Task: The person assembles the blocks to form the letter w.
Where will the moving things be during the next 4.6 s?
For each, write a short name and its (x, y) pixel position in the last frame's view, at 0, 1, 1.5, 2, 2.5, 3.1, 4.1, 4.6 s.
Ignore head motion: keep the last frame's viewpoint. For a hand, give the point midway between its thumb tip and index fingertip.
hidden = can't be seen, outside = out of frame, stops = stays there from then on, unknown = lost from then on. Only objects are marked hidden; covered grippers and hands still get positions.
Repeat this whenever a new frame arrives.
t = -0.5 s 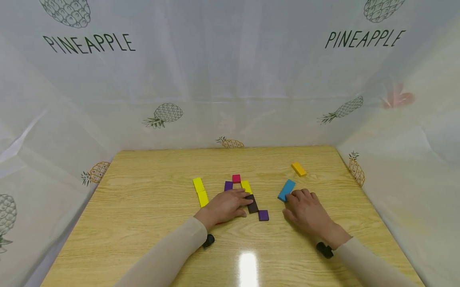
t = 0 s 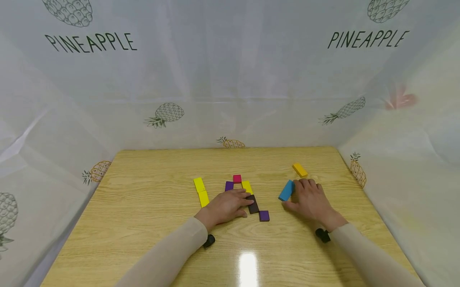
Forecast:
blue rectangular block: (287, 191) (279, 195) (273, 199) stops
right hand: (293, 195) (284, 198) (277, 201) (276, 201) (276, 201) (276, 201) (299, 179) (306, 181)

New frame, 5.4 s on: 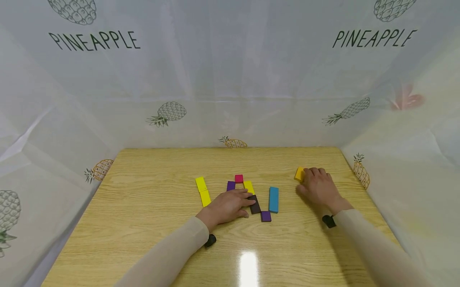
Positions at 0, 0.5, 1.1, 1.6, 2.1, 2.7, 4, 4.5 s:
orange rectangular block: (300, 174) (300, 174) (294, 174) (278, 174) (275, 176) (275, 177) stops
right hand: (306, 180) (305, 178) (300, 177) (284, 176) (280, 179) stops

